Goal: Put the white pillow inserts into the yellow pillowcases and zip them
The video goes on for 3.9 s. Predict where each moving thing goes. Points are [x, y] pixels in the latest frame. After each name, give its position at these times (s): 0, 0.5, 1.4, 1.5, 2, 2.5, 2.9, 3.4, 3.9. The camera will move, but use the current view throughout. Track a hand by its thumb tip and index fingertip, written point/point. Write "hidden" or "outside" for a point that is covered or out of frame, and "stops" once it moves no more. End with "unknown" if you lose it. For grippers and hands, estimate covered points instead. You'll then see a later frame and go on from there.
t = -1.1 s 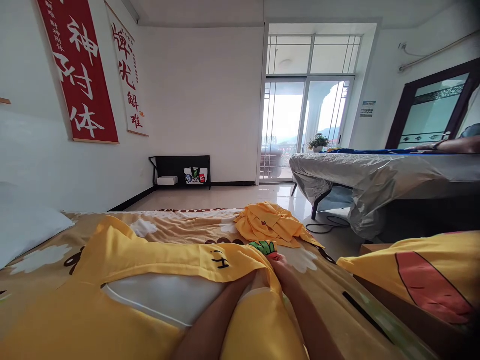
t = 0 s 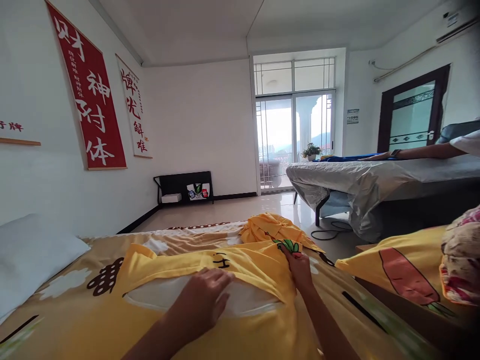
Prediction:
yellow carrot-print pillowcase: [206, 285] [215, 293] [185, 334] [181, 347] [130, 340] outside [149, 353] [172, 316] [187, 310]
white pillow insert: [187, 294] [215, 311] outside outside outside outside outside outside outside
left hand: [227, 295]/[238, 283] [166, 290]/[173, 295] [177, 268]/[170, 270] [160, 263]/[164, 271] [76, 220]/[79, 223] [114, 223]/[118, 251] [250, 177]/[233, 190] [249, 178]/[237, 186] [248, 187]/[242, 192]
right hand: [276, 245]/[288, 261] [279, 204]/[287, 215] [302, 158]/[296, 164] [306, 161]/[298, 171] [322, 150]/[345, 181] [237, 174]/[262, 197] [259, 206]/[262, 195] [280, 334]/[277, 335] outside/[256, 358]

